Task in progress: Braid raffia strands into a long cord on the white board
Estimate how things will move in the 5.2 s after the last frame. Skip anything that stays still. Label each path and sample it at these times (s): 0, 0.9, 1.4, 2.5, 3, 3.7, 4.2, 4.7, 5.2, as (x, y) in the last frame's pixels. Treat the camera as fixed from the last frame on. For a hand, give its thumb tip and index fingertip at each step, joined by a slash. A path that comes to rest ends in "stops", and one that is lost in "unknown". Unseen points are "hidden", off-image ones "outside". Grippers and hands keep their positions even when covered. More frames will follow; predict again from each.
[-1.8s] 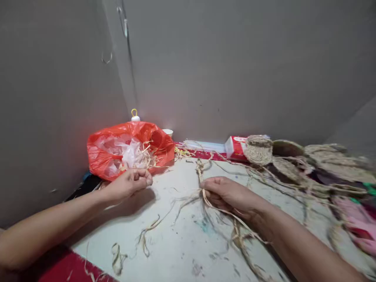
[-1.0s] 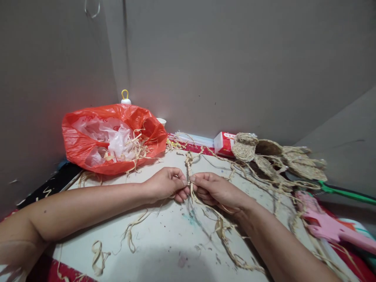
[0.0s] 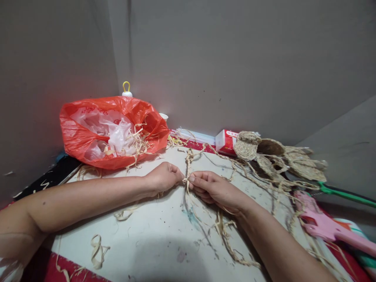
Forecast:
left hand: (184, 178)/(182, 183) (186, 183)/(192, 181) (189, 182)/(189, 180) (186, 180)/(188, 184) (194, 178)/(186, 182) (191, 180)/(187, 187) (186, 179)/(179, 180) (191, 179)/(185, 185) (190, 176)/(183, 182)
right hand: (185, 179)/(191, 188) (185, 175)/(198, 190) (184, 176)/(193, 185) (185, 179)/(191, 187) (186, 179)/(190, 187) (190, 178)/(194, 187) (188, 184)/(187, 191) (182, 193)/(180, 196) (199, 164)/(199, 169)

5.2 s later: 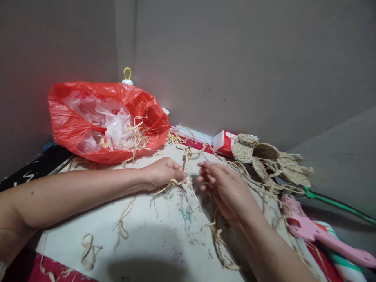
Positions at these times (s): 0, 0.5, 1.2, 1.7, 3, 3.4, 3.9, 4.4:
left hand: (190, 175)/(183, 181) (190, 181)/(186, 190) (189, 182)/(191, 189) (186, 180)/(187, 186) (185, 183)/(187, 188) (184, 183)/(188, 187) (190, 183)/(192, 187) (182, 176)/(180, 180)
right hand: (200, 163)/(200, 168) (183, 185)/(184, 189) (190, 182)/(190, 190) (185, 174)/(190, 187) (183, 173)/(190, 185) (180, 175)/(188, 188) (185, 172)/(194, 184) (183, 177)/(193, 185)

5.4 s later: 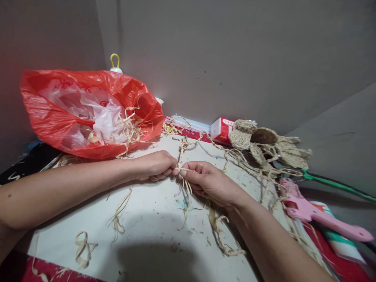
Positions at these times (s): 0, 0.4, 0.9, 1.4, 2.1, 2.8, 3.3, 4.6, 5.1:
braided raffia cord: (179, 166) (180, 165) (180, 164) (182, 162) (182, 163) (186, 164) stops
loose raffia strand: hidden hidden hidden hidden hidden hidden (118, 170) (130, 130) (131, 141)
left hand: (175, 170)/(176, 173) (181, 171)/(179, 176) (180, 172)/(176, 176) (188, 167)/(174, 175) (188, 167)/(183, 178) (188, 171)/(179, 178) (169, 141)/(164, 146) (144, 87)/(140, 97) (159, 101)/(158, 100)
right hand: (177, 170)/(184, 178) (178, 172)/(180, 180) (178, 175)/(181, 188) (181, 182)/(179, 190) (186, 155)/(187, 169) (182, 166)/(194, 178) (184, 160)/(199, 174) (182, 164)/(197, 178) (182, 164)/(197, 178)

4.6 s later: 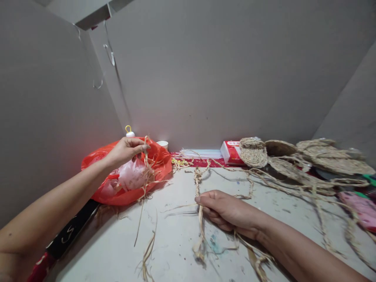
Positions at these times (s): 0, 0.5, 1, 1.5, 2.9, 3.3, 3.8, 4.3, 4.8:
loose raffia strand: (146, 176) (147, 186) stops
left hand: (148, 147)/(148, 152) (156, 157)/(157, 154) (173, 196)/(180, 196) (185, 204)/(186, 197) (186, 213)/(196, 215) (173, 207)/(177, 210) (198, 198)/(194, 186) (198, 209)/(196, 221) (191, 206)/(191, 217)
right hand: (193, 199)/(214, 211) (193, 199)/(213, 211) (194, 199)/(214, 211) (193, 200)/(213, 210) (191, 201)/(210, 213) (193, 202)/(200, 215) (191, 202)/(202, 215) (191, 202)/(205, 214) (190, 202)/(206, 215)

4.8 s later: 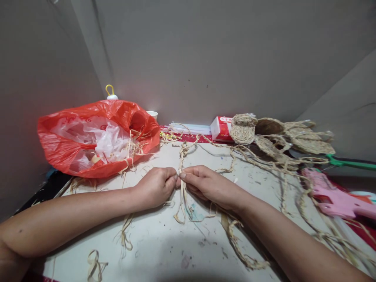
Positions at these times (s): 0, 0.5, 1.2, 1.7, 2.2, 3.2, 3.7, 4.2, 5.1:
left hand: (175, 178)/(173, 188) (174, 176)/(172, 187) (174, 178)/(174, 188) (179, 176)/(181, 178) (177, 164)/(180, 170) (184, 178)/(175, 185) (179, 174)/(173, 183) (178, 177)/(172, 185) (184, 173)/(181, 182)
right hand: (175, 176)/(190, 187) (177, 179)/(184, 190) (177, 180)/(185, 190) (174, 174)/(190, 180) (176, 169)/(185, 177) (177, 180)/(184, 187) (182, 175)/(193, 187) (183, 178)/(193, 188) (170, 223)/(171, 236)

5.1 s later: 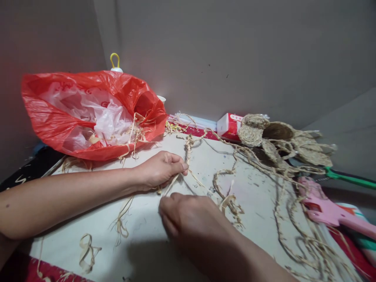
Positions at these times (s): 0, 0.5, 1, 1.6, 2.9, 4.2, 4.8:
left hand: (191, 166)/(186, 174) (192, 163)/(186, 174) (190, 169)/(190, 178) (186, 175)/(185, 187) (184, 171)/(181, 181) (188, 173)/(180, 179) (192, 170)/(187, 177)
right hand: (169, 214)/(169, 226) (187, 156)/(187, 169) (184, 165)/(196, 182) (180, 165)/(195, 181) (180, 171)/(184, 181) (183, 180)/(181, 193) (189, 269)/outside

